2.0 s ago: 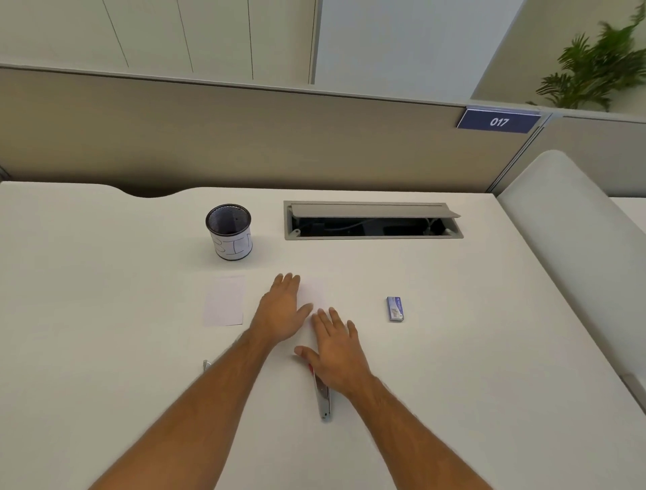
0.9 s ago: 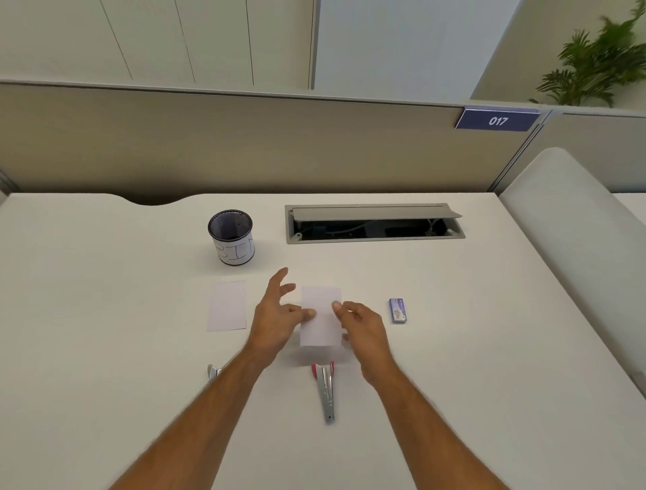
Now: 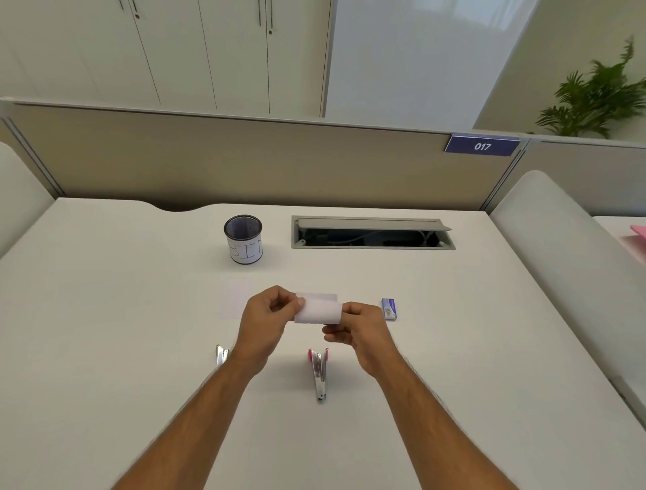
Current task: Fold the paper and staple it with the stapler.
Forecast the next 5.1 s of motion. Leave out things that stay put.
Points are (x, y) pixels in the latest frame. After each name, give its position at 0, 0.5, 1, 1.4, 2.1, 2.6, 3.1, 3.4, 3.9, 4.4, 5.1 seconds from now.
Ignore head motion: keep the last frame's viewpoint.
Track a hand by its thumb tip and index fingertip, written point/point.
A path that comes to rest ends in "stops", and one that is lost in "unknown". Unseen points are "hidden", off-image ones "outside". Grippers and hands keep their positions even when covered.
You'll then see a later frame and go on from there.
small white paper: (318, 308) (318, 313) (318, 319) (319, 315) (314, 306) (321, 308) (312, 325) (295, 320) (291, 322) (294, 321) (307, 327)
red-tipped metal stapler: (319, 373) (319, 373) (319, 373) (319, 373) (319, 373) (319, 373) (319, 373) (319, 373) (322, 354) (319, 343) (317, 347)
left hand: (299, 301)/(296, 308) (296, 304)/(296, 296) (304, 317)/(311, 303) (319, 326)/(322, 328) (315, 317)/(318, 316) (312, 327)/(309, 341) (296, 320)/(299, 316) (277, 326)/(281, 329) (274, 328)/(275, 331) (279, 327)/(280, 331) (290, 333)/(293, 338)
right hand: (332, 320)/(326, 319) (328, 318)/(333, 306) (329, 325)/(334, 312) (332, 319)/(334, 308) (337, 312)/(334, 298) (335, 319)/(344, 301) (330, 327)/(329, 312) (316, 343)/(333, 342) (324, 354)/(330, 361) (320, 338)/(311, 342) (309, 334)/(307, 348)

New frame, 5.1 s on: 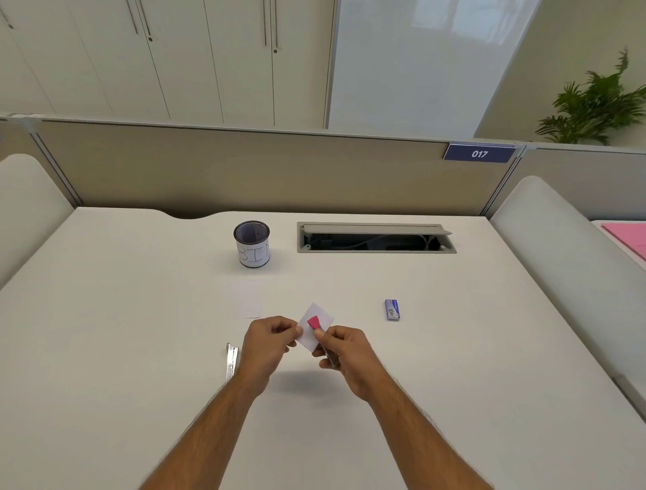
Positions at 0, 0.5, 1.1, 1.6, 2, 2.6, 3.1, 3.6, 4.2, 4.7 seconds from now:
small white paper: (314, 323) (317, 323) (317, 320) (294, 315) (289, 313) (292, 310) (314, 298) (320, 290) (318, 292) (290, 275)
red-tipped metal stapler: (323, 340) (323, 339) (323, 336) (334, 348) (328, 353) (329, 351) (331, 366) stops
left hand: (298, 329)/(301, 333) (308, 311)/(314, 323) (301, 317)/(311, 326) (282, 324)/(286, 325) (276, 321)/(280, 323) (279, 318)/(284, 320) (297, 307)/(304, 296) (301, 295)/(304, 290) (300, 296)/(303, 290) (273, 286)/(274, 282)
right hand: (315, 329)/(314, 343) (316, 330)/(316, 341) (318, 327)/(316, 338) (333, 343)/(341, 354) (326, 358)/(335, 358) (318, 343)/(337, 344) (322, 291)/(318, 298) (328, 288)/(321, 285) (326, 289)/(327, 284) (313, 277)/(311, 278)

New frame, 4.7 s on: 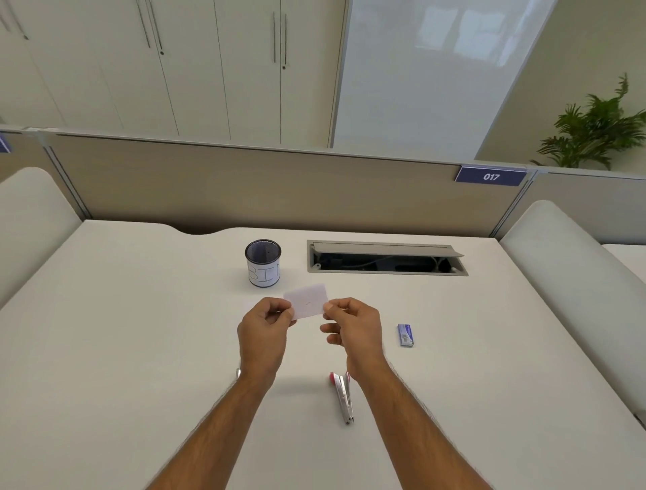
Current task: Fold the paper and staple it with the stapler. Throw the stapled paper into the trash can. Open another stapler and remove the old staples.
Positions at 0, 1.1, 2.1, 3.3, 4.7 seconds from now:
small white paper: (306, 301) (262, 254) hidden hidden hidden
silver metal stapler: (238, 374) (238, 374) (238, 374) (240, 382) (239, 388)
left hand: (288, 312)/(290, 309) (245, 277)/(250, 275) (250, 310)/(256, 306) (249, 389)/(234, 394) (235, 376)/(232, 369)
right hand: (330, 304)/(327, 306) (275, 247)/(274, 253) (313, 290)/(308, 286) (255, 371)/(264, 381) (260, 369)/(256, 366)

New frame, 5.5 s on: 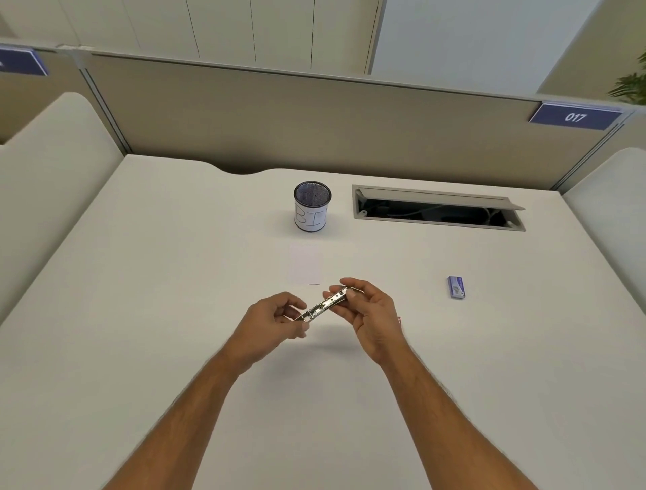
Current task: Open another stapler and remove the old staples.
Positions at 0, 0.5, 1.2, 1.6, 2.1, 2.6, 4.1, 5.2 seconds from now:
silver metal stapler: (316, 309) (320, 321) (314, 335) (318, 323) (317, 334) (329, 323) (317, 306) (313, 308)
left hand: (305, 328)/(304, 311) (331, 316)/(349, 285) (334, 306)/(331, 309) (332, 308)/(325, 314) (328, 304)/(329, 311) (329, 321)/(333, 318) (317, 314)/(322, 313) (313, 315)/(310, 323)
right hand: (349, 294)/(341, 284) (350, 293)/(341, 282) (343, 298)/(333, 292) (341, 302)/(330, 296) (345, 299)/(335, 293) (362, 300)/(351, 294) (324, 301)/(321, 302) (328, 303)/(321, 307)

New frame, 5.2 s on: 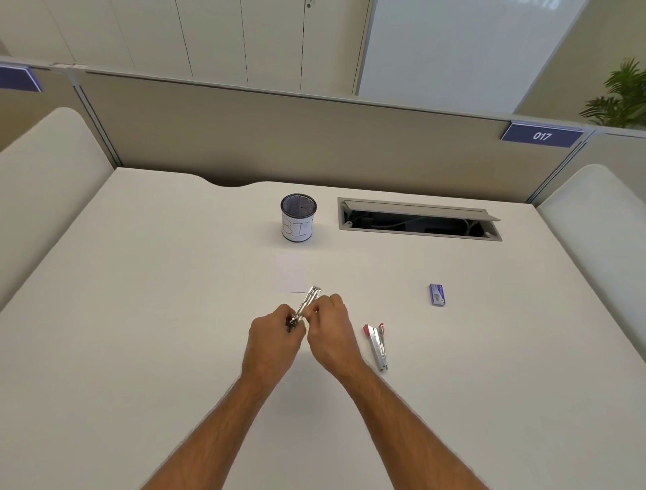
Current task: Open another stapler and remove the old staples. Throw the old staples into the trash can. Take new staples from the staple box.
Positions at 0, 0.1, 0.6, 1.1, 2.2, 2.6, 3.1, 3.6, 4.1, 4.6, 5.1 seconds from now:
silver metal stapler: (298, 314) (293, 318) (284, 333) (284, 337) (274, 350) stops
small clump of staples: hidden hidden (314, 310) (310, 308) (300, 285) (304, 248) (302, 208) hidden hidden hidden hidden
left hand: (297, 321)/(293, 328) (291, 324)/(286, 333) (278, 342)/(275, 346) (278, 344)/(273, 347) (297, 279)/(297, 291) (280, 259)/(286, 263) (278, 235)/(287, 237) (279, 241)/(286, 241) (317, 261)/(323, 263) (377, 281)/(383, 282) (392, 287)/(396, 287)
right hand: (311, 309)/(304, 313) (312, 307)/(307, 312) (322, 309)/(317, 311) (319, 308)/(313, 311) (303, 288)/(298, 280) (304, 250)/(304, 248) (304, 206)/(302, 207) (310, 209)/(308, 208) (357, 248)/(359, 249) (427, 288)/(442, 285) (438, 297)/(448, 298)

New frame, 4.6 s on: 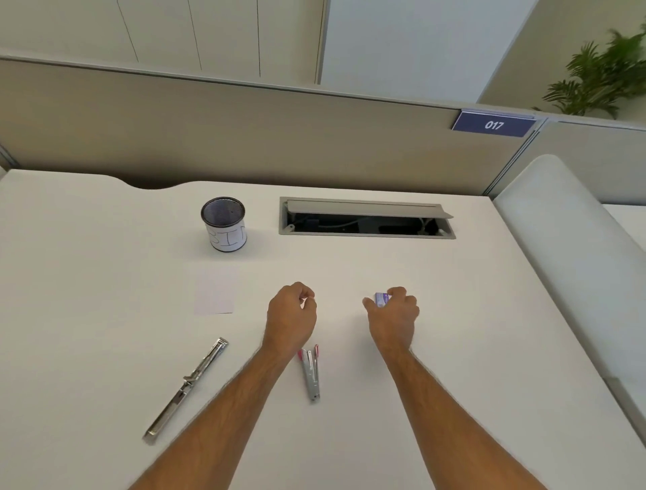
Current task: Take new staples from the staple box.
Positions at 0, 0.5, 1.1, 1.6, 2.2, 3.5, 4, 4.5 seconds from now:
blue and white staple box: (383, 299) (382, 300) (334, 312) (318, 318) (308, 320) (301, 322) stops
strip of staples: hidden hidden hidden hidden hidden hidden (317, 337) (355, 329)
left hand: (307, 300)/(314, 300) (323, 306)/(329, 305) (334, 316)/(324, 308) (312, 322)/(305, 317) (295, 315)/(293, 311) (300, 323)/(291, 308) (301, 324)/(295, 310) (300, 316)/(289, 300)
right hand: (368, 301)/(386, 296) (382, 308)/(394, 308) (333, 320)/(338, 319) (324, 337)/(321, 329) (321, 344)/(323, 329) (330, 335)/(319, 336) (326, 336)/(319, 336) (358, 326)/(346, 316)

